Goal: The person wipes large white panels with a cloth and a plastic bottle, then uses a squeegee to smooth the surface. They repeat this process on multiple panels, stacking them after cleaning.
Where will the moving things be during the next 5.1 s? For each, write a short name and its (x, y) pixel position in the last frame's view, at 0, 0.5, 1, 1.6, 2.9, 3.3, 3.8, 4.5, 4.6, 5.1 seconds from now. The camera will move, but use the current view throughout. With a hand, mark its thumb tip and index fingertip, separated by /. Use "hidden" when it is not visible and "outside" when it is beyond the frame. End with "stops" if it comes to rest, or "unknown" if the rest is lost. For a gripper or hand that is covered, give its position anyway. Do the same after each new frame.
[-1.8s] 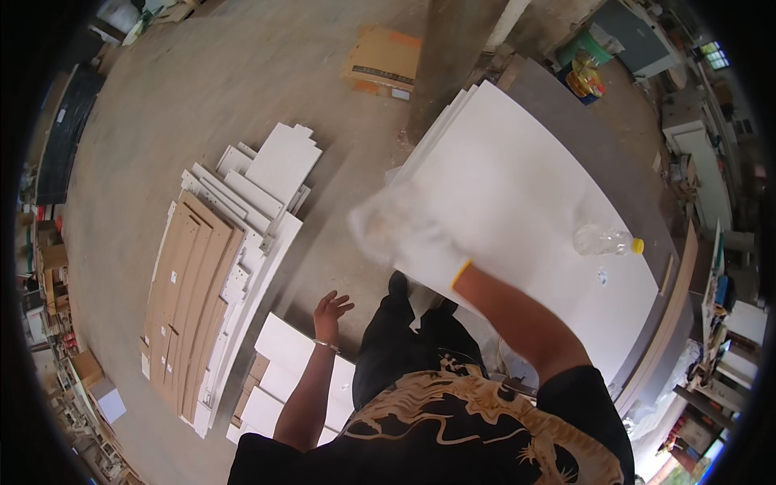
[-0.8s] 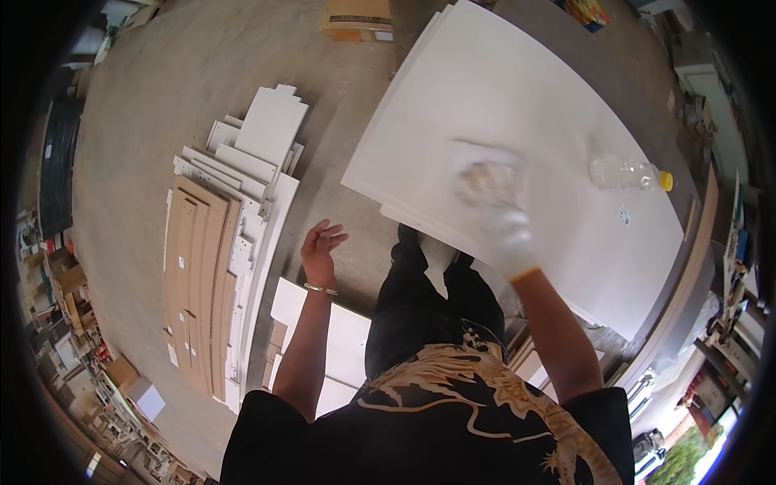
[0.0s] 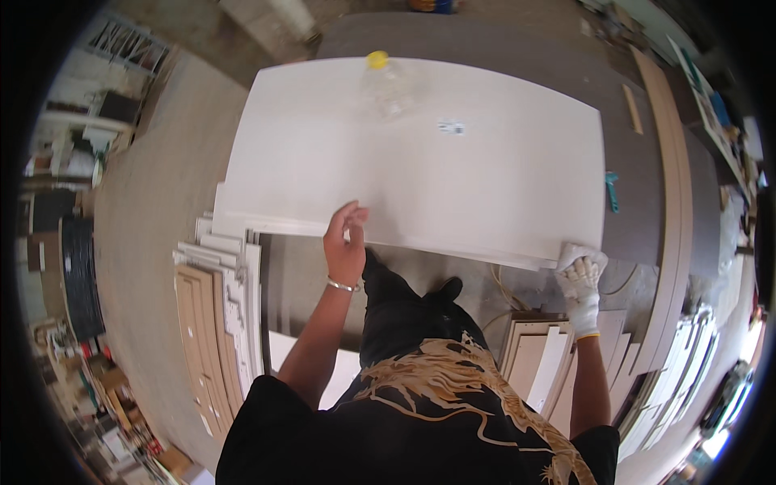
white cloth: (581, 261) (558, 351) (556, 348) (568, 378) (565, 319) (565, 304) (564, 328) (492, 398) (493, 397) (551, 320)
clear plastic bottle with yellow cap: (389, 87) (388, 88) (621, 214) (622, 229) stops
large white panel with two hinge holes: (418, 158) (418, 158) (418, 158) (418, 158) (414, 163) (432, 187) (459, 43) (441, 164) (441, 164) (456, 160)
left hand: (354, 222)/(353, 202) (381, 92)/(363, 74) (612, 218)/(610, 196) (595, 267)/(608, 243) (431, 248)/(436, 224) (401, 284)/(429, 252) outside (428, 41)/(412, 48) (425, 39)/(411, 45) (460, 107)/(474, 82)
right hand: (570, 285)/(566, 267) (567, 373)/(566, 356) (555, 368)/(557, 356) (569, 393)/(571, 380) (573, 327)/(567, 315) (573, 314)/(570, 302) (569, 338)/(568, 327) (489, 411)/(493, 403) (491, 411)/(495, 403) (526, 334)/(535, 323)

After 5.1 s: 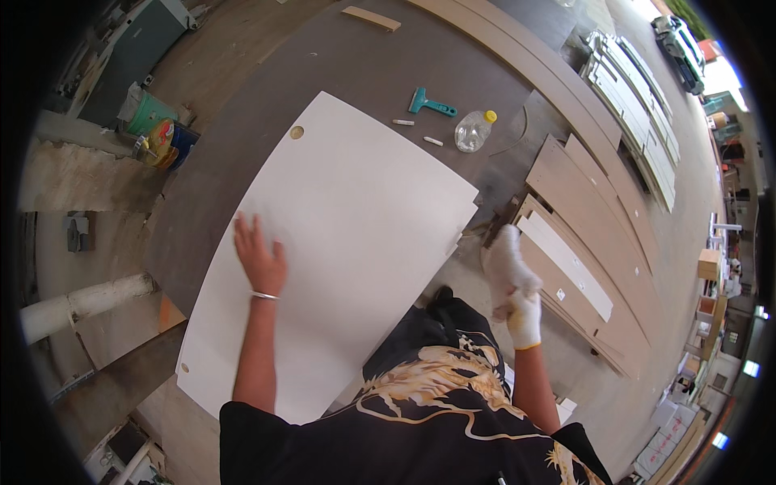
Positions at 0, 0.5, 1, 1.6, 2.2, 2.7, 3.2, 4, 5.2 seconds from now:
white cloth: (506, 264) (453, 185) (324, 100) (382, 136) (425, 244) (454, 168) (327, 106) (293, 127) (182, 356)
large white panel with two hinge holes: (321, 261) (321, 261) (321, 261) (321, 261) (321, 261) (312, 262) (304, 273) (287, 309) (267, 351)
left hand: (271, 238)/(252, 213) (295, 301)/(269, 286) (312, 304)/(279, 288) (313, 304)/(278, 288) (308, 303)/(275, 286) (324, 306)/(286, 289) (325, 305)/(288, 292) (329, 285)/(295, 278) (282, 398)/(257, 392)
right hand: (500, 296)/(498, 279) (438, 226)/(432, 197) (329, 123)/(322, 104) (380, 168)/(374, 141) (426, 260)/(421, 232) (449, 187)/(453, 161) (318, 123)/(311, 111) (293, 155)/(281, 145) (197, 369)/(187, 364)

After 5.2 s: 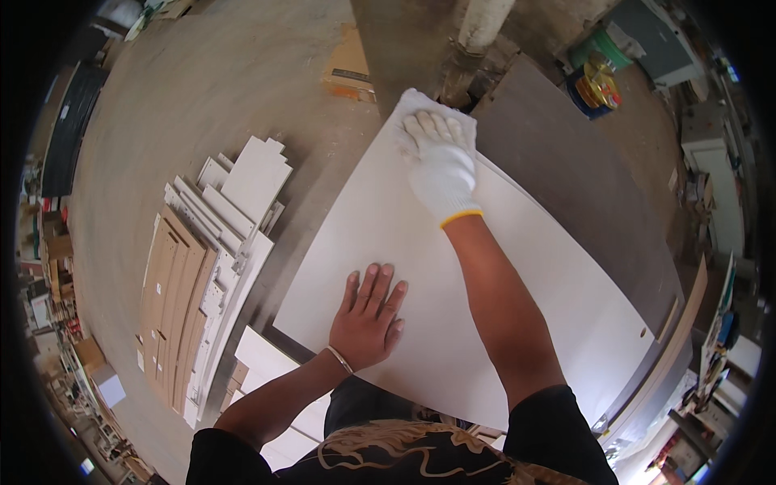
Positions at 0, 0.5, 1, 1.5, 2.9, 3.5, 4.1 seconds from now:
white cloth: (433, 125) (391, 129) (318, 243) (332, 219) (292, 335) (454, 229) (563, 329)
left hand: (395, 322)/(401, 283) (408, 321)/(409, 282) (415, 328)/(417, 296) (431, 362)/(437, 331) (452, 391)/(461, 375) (430, 414)/(439, 392) (385, 401)/(403, 381)
right hand: (410, 149)/(411, 125) (377, 159)/(368, 138) (354, 249)/(331, 230) (350, 264)/(324, 246) (323, 358)/(303, 339) (464, 269)/(447, 245) (561, 403)/(579, 387)

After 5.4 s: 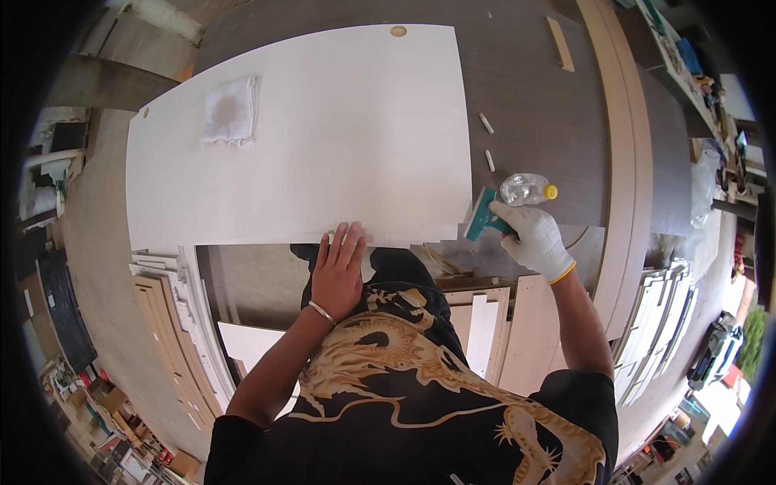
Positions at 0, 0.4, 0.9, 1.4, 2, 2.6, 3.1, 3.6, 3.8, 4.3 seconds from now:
teal squeegee scraper: (485, 216) (482, 220) (472, 214) (379, 223) (218, 241) (155, 244) (133, 244) (134, 282) (175, 281) (183, 286)
left hand: (354, 268)/(362, 238) (354, 269)/(358, 240) (324, 263)/(320, 228) (327, 273)/(325, 241) (278, 326)/(271, 314) (285, 341)/(281, 331) (277, 341)/(274, 333) (246, 337)/(241, 329) (218, 329)/(212, 320) (186, 267)/(174, 239)
right hand: (510, 232)/(496, 202) (510, 223)/(488, 211) (501, 217)/(486, 209) (438, 226)/(418, 213) (288, 222)/(272, 218) (188, 217)/(180, 218) (147, 225)/(147, 222) (171, 275)/(161, 266) (216, 280)/(209, 269) (247, 304)/(232, 289)

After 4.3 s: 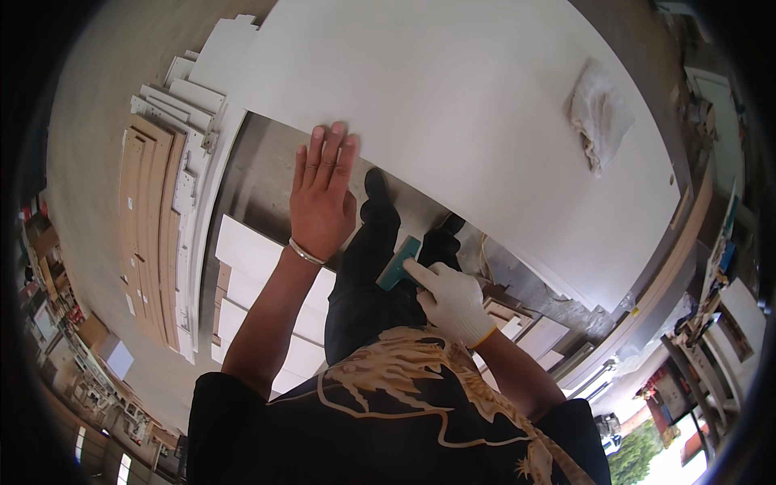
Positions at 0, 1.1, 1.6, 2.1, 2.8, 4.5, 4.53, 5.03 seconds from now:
teal squeegee scraper: (401, 264) (512, 233) (349, 134) (381, 147) (241, 149) (592, 303) (594, 301) (644, 237)
left hand: (328, 185)/(349, 137) (378, 255)/(382, 230) (324, 286)/(320, 273) (331, 280)/(329, 269) (278, 239)/(271, 224) outside outside (250, 10)/(229, 10)
right hand: (422, 289)/(408, 261) (526, 259)/(518, 231) (387, 155)/(365, 128) (415, 169)/(388, 143) (280, 175)/(257, 153) (582, 320)/(592, 309) (583, 320)/(593, 308) (638, 250)/(642, 239)

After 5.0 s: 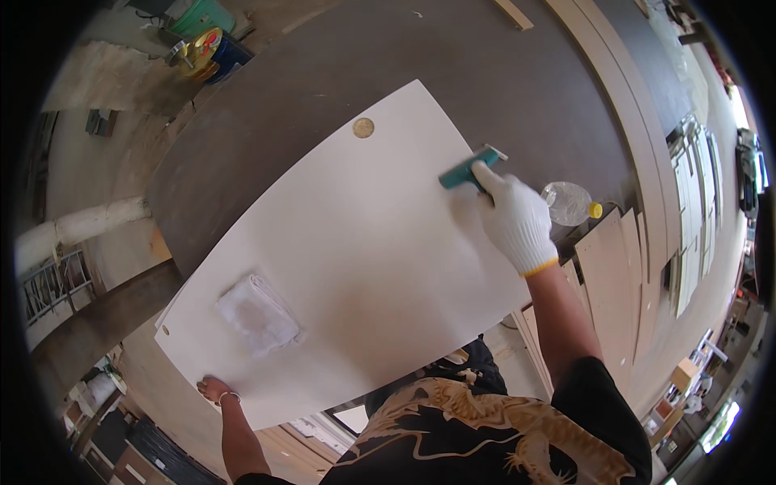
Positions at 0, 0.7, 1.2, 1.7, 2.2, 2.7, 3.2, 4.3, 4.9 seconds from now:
large white panel with two hinge holes: (346, 267) (346, 267) (338, 273) (313, 288) (311, 262) stops
teal squeegee scraper: (474, 170) (518, 116) (520, 129) (517, 57) (184, 309) (160, 309) (180, 339) (249, 436) (410, 260)
left hand: (207, 376)/(202, 381) (201, 374)/(194, 379) (202, 370)/(197, 379) (211, 365)/(200, 376) (248, 379)/(225, 380) (271, 392)/(252, 385) (270, 394)/(251, 384) (301, 398)/(286, 389) (247, 399)/(238, 399)
right hand: (485, 197)/(479, 171) (522, 130)/(524, 112) (520, 140)/(519, 129) (516, 79)/(510, 50) (188, 305)/(181, 303) (154, 301)/(155, 308) (171, 330)/(175, 339) (254, 431)/(240, 433) (427, 286)/(429, 238)

